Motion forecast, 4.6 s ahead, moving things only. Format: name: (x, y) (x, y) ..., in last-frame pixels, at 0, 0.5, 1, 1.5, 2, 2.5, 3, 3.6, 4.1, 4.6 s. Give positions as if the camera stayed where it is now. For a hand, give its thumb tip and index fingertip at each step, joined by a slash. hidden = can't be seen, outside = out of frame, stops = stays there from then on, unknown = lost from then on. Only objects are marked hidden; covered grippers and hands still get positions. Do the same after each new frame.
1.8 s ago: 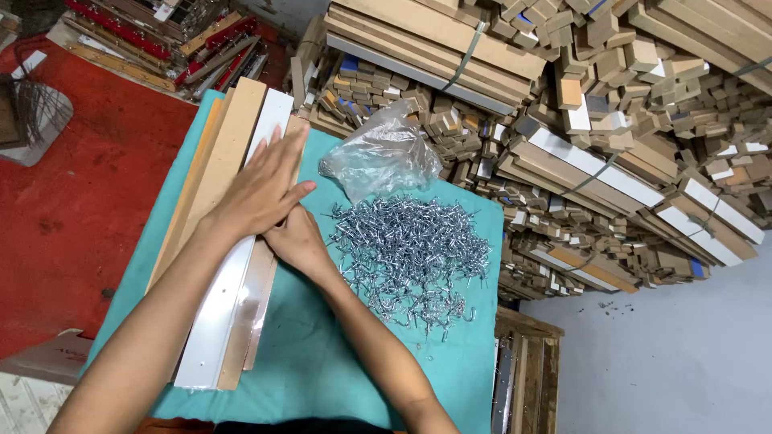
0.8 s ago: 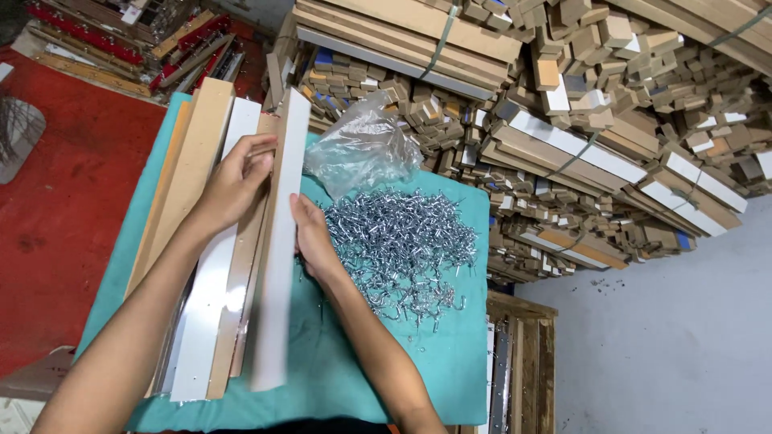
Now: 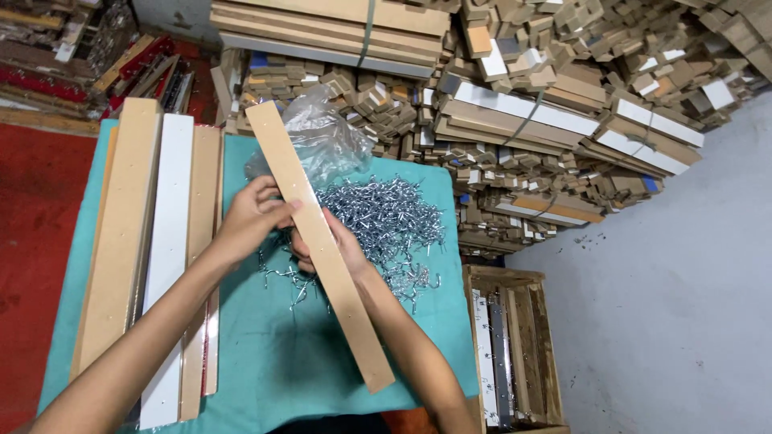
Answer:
white-faced wooden strip: (318, 241) (319, 231) (343, 229) (338, 221) (353, 231) (339, 230) (282, 226) (266, 216) (259, 218) (257, 221)
left hand: (297, 210)/(287, 181) (253, 161)/(250, 133) (263, 179)/(252, 150) (263, 183)/(235, 143) (312, 224)/(312, 194) (300, 262)/(320, 224) (246, 249)/(265, 211) (270, 232)/(273, 198) (289, 237)/(274, 202) (282, 236)/(275, 205)
right hand: (327, 207)/(288, 218) (318, 248)/(322, 222) (335, 241)/(343, 211) (327, 236)/(340, 205) (367, 190)/(376, 195) (388, 208)/(384, 205) (410, 215)/(428, 204) (404, 222)/(412, 208) (337, 282)/(347, 279) (359, 269)/(359, 267)

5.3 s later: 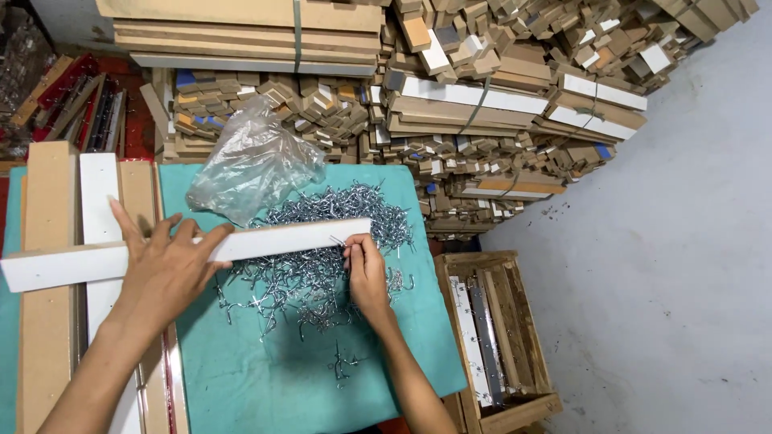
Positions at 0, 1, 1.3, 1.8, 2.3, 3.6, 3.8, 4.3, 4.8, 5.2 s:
white-faced wooden strip: (191, 253) (177, 254) (174, 257) (180, 260) (184, 260) (180, 266) (182, 264) (176, 269) (179, 273) (182, 279)
small metal screw hook: (340, 242) (348, 230) (346, 230) (347, 228) (348, 227) (344, 222) (344, 222) (340, 219) (342, 227) (348, 229)
left hand: (222, 264)/(225, 223) (240, 257)/(225, 220) (228, 259)/(230, 215) (209, 261)/(240, 217) (241, 254)/(242, 219) (238, 245)/(245, 221) (246, 248)/(248, 222) (254, 249)/(247, 225) (268, 258)/(252, 234) (298, 247)/(274, 230)
right hand: (355, 248)/(344, 245) (350, 238)/(347, 242) (351, 238)/(347, 238) (351, 234)/(347, 239) (352, 232)/(343, 242) (348, 222)/(357, 230) (348, 222)/(352, 230) (343, 219)/(347, 229) (346, 232)/(352, 238) (350, 235)/(353, 245)

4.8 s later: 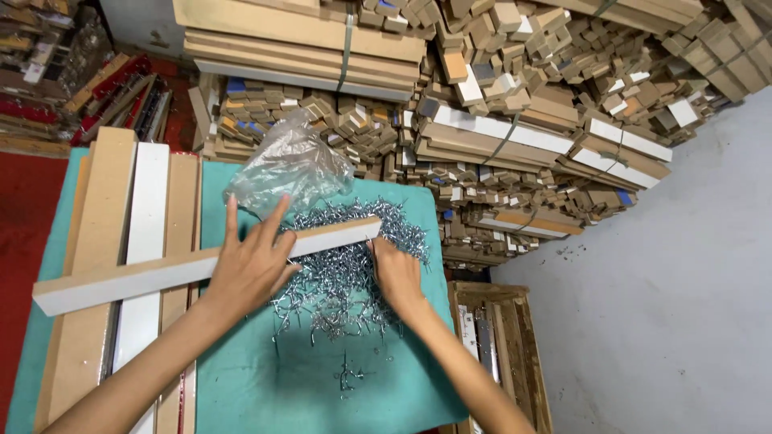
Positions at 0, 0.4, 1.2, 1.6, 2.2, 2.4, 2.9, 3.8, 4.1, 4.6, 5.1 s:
left hand: (297, 261)/(286, 235) (327, 254)/(306, 235) (324, 253)/(309, 231) (360, 246)/(345, 226) (353, 245)/(353, 233) (353, 245)/(355, 235) (352, 245)/(352, 239) (354, 245)/(352, 239) (352, 246)/(350, 236) (304, 271)/(322, 244) (348, 262)/(359, 236)
right hand: (372, 245)/(376, 252) (376, 248)/(377, 259) (372, 249)/(374, 259) (367, 252)/(375, 264) (370, 250)/(372, 267) (373, 250)/(364, 265) (366, 253)/(370, 265) stops

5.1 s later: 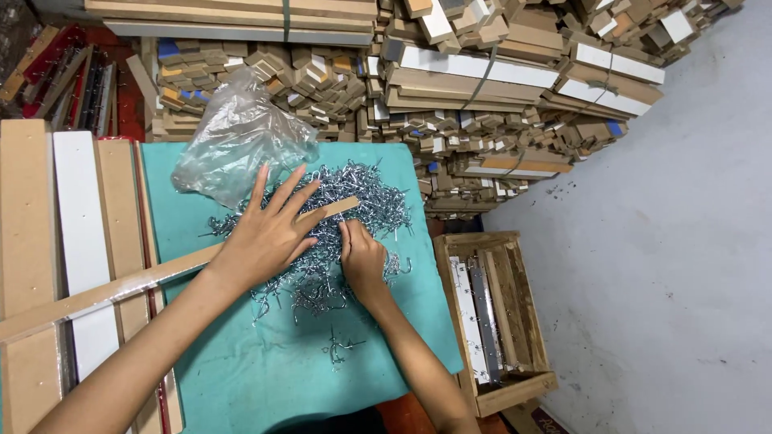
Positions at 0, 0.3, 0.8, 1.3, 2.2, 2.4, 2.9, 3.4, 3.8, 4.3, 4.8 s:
white-faced wooden strip: (176, 268) (172, 270) (173, 265) (183, 299) (161, 272) (168, 272) (166, 277) (166, 278) (168, 276) (164, 277) (164, 280)
small metal screw hook: (343, 219) (339, 223) (342, 217) (337, 223) (329, 235) (338, 228) (334, 226) (335, 220) (336, 223) stops
left hand: (316, 240)/(324, 210) (329, 229)/(314, 206) (320, 219)/(311, 206) (318, 225)/(323, 213) (308, 241)/(303, 219) (310, 238)/(300, 212) (311, 238)/(301, 215) (299, 229)/(304, 214) (300, 234)/(307, 215) (299, 237)/(306, 218) (299, 237)/(309, 229)
right hand: (340, 223)/(343, 233) (335, 226)/(341, 238) (342, 222)/(341, 233) (352, 231)/(343, 233) (328, 242)/(335, 253) (338, 231)/(342, 243) (335, 229)/(334, 245) (341, 221)/(330, 234) (339, 227)/(334, 235) (332, 230)/(337, 242) (333, 235)/(336, 245)

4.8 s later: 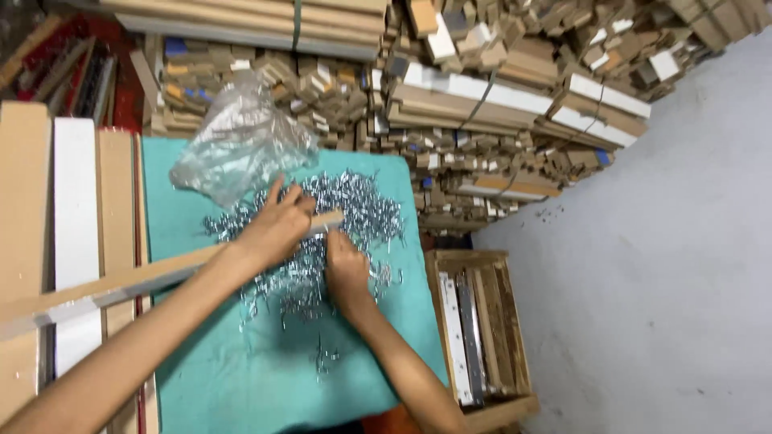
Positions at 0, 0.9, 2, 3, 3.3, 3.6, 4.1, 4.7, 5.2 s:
white-faced wooden strip: (154, 275) (162, 271) (152, 276) (155, 280) (156, 280) (156, 281) (157, 279) (157, 275) (174, 265)
small metal screw hook: (328, 228) (331, 227) (331, 224) (331, 231) (330, 232) (334, 228) (333, 235) (336, 217) (343, 208)
left hand: (294, 235)/(304, 227) (295, 235)/(307, 219) (289, 230)/(303, 218) (295, 231)/(307, 225) (301, 234)/(309, 227) (301, 239)/(309, 224) (303, 242)/(301, 221) (261, 245)/(241, 222) (255, 232)/(235, 220)
right hand: (329, 234)/(331, 244) (329, 232)/(331, 239) (333, 225)/(326, 240) (331, 232)/(324, 246) (329, 234)/(330, 244) (336, 230)/(324, 243) (330, 247)/(336, 245) (337, 230)/(337, 223) (341, 222)/(342, 216)

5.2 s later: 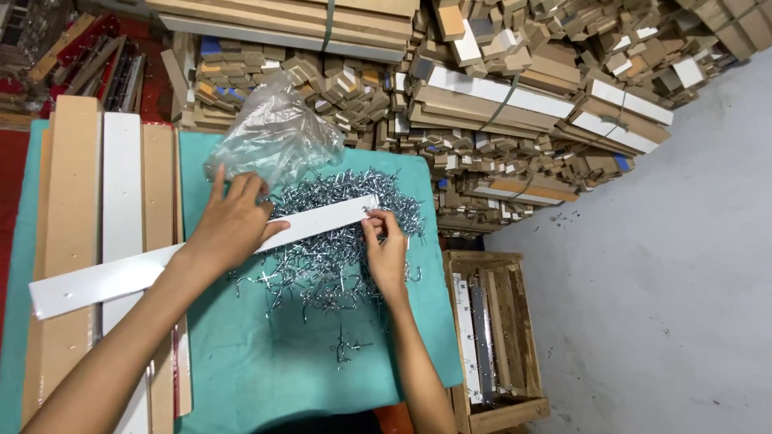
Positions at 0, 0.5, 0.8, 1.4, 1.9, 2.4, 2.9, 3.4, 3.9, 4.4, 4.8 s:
small metal screw hook: hidden hidden hidden hidden (338, 252) (327, 254) (329, 236) (337, 233) (336, 239) (324, 239) (323, 234)
left hand: (285, 227)/(266, 215) (291, 229)/(264, 217) (290, 219)/(258, 206) (284, 214)/(253, 205) (283, 214)/(254, 206) (289, 220)/(257, 209) (294, 233)/(269, 213) (298, 236)/(269, 212) (297, 236)/(265, 213) stops
right hand: (364, 223)/(366, 217) (361, 226)/(365, 216) (359, 233)/(375, 217) (310, 264)/(314, 258) (346, 245)/(342, 248) (333, 261)/(321, 254) (328, 244)/(326, 235) (337, 241)/(334, 243) (338, 244)/(335, 239) (326, 245)/(324, 245) (326, 243)/(323, 247)

